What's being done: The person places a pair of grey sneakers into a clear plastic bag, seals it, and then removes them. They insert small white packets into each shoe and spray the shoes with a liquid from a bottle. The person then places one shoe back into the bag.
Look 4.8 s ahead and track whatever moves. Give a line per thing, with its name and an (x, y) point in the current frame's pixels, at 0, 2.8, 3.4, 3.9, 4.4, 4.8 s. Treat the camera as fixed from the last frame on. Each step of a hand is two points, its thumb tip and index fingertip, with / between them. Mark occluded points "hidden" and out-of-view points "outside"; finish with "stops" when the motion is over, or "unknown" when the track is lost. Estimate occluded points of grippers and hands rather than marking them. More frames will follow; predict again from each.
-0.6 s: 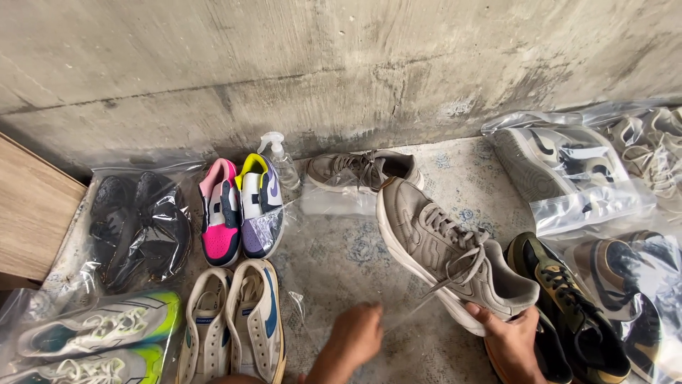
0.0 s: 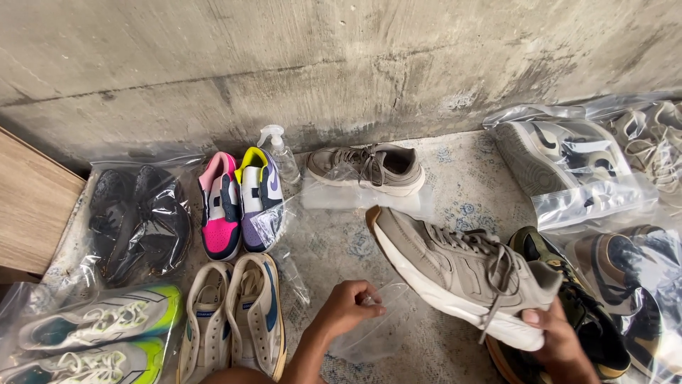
grey sneaker: (464, 275) (357, 265) (356, 264) (357, 267) (361, 267) (363, 266)
clear plastic bag: (343, 286) (374, 281) (382, 283) (387, 285) (390, 282) (391, 282)
left hand: (382, 313)/(377, 306) (424, 368)/(412, 353) (331, 249)/(348, 252) (322, 248)/(331, 247) (322, 250)/(345, 251) (322, 244)/(333, 251)
right hand: (529, 321)/(512, 275) (358, 310)/(389, 282) (346, 319)/(379, 280) (348, 327)/(379, 286) (352, 332)/(389, 292) (349, 326)/(388, 285)

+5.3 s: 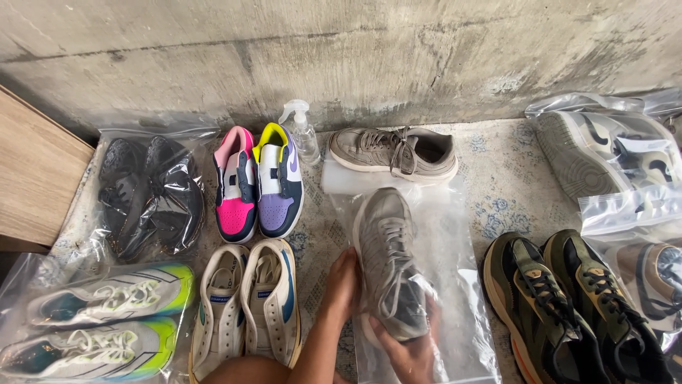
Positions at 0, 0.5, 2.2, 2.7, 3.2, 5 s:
grey sneaker: (391, 265) (389, 262) hidden hidden (374, 248) (368, 255)
left hand: (351, 251)/(367, 252) (362, 244)/(352, 237) (480, 304)/(478, 311) (483, 313)/(481, 318) (439, 291)/(423, 289) (408, 290)/(386, 246)

